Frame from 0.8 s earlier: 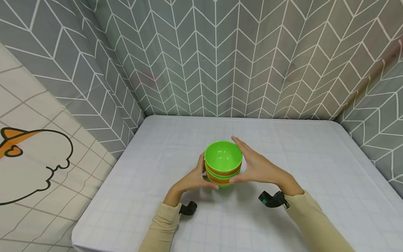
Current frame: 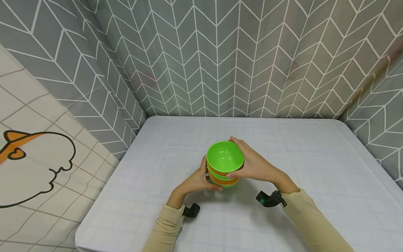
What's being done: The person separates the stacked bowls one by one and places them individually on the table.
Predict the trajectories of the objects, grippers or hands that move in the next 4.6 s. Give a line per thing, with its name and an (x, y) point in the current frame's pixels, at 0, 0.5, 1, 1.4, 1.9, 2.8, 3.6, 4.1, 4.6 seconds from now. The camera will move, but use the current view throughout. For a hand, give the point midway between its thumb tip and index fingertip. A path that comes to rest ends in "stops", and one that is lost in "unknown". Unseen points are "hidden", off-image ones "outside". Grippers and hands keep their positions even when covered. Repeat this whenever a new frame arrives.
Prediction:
green plastic bowl: (225, 157) (227, 154) (259, 146) (272, 164) (270, 169) (274, 171) stops
right hand: (227, 156) (231, 152) (263, 146) (277, 164) (275, 169) (278, 163) (229, 161) stops

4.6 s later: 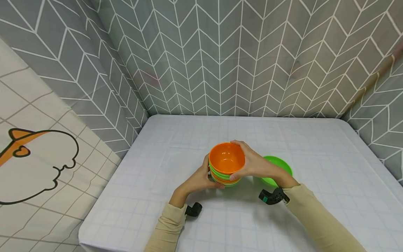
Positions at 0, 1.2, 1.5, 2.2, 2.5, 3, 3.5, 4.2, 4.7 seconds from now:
orange plastic bowl: (227, 158) (296, 152) (316, 160) (314, 172) stops
right hand: (229, 160) (300, 153) (321, 161) (321, 173) (318, 175) (321, 177) (296, 156) (231, 160) (230, 160)

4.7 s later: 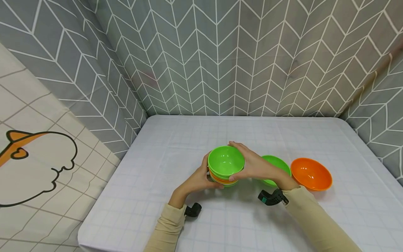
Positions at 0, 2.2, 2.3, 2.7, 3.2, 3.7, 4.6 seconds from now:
green plastic bowl: (226, 161) (353, 169) (352, 169) (354, 177) stops
right hand: (228, 160) (363, 168) (363, 169) (365, 177) unknown

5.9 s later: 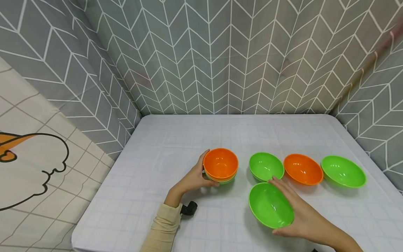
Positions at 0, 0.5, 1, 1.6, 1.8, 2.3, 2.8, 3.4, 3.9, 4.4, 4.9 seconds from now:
orange plastic bowl: (220, 163) (220, 163) (220, 163) (220, 163) (219, 163) (219, 162) (237, 156) (286, 175) (309, 193) (315, 205) (314, 210)
right hand: (271, 206) (267, 209) (256, 177) (223, 164) (221, 164) (220, 162) (238, 157) (285, 175) (311, 194) (316, 209) (315, 213)

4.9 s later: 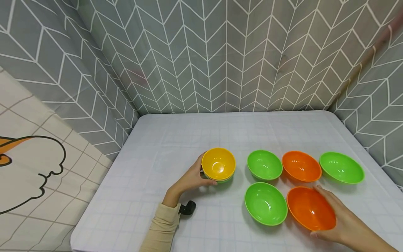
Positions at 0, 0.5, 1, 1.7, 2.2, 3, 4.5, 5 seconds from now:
orange plastic bowl: (311, 209) (311, 209) (305, 216) stops
yellow plastic bowl: (219, 164) (219, 164) (219, 164) (219, 164) (217, 165) (215, 164) (265, 166) (294, 168)
right hand: (313, 210) (313, 208) (294, 183) (233, 162) (220, 164) (218, 164) (266, 166) (296, 168)

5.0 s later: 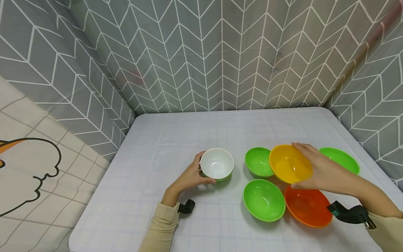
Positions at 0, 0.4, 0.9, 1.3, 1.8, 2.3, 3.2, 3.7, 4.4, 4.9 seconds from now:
yellow plastic bowl: (291, 165) (317, 168) (343, 185) (353, 195) (350, 198) stops
right hand: (293, 165) (319, 169) (348, 185) (357, 194) (356, 198) (353, 188) (236, 162) (219, 166) (216, 167) (221, 160)

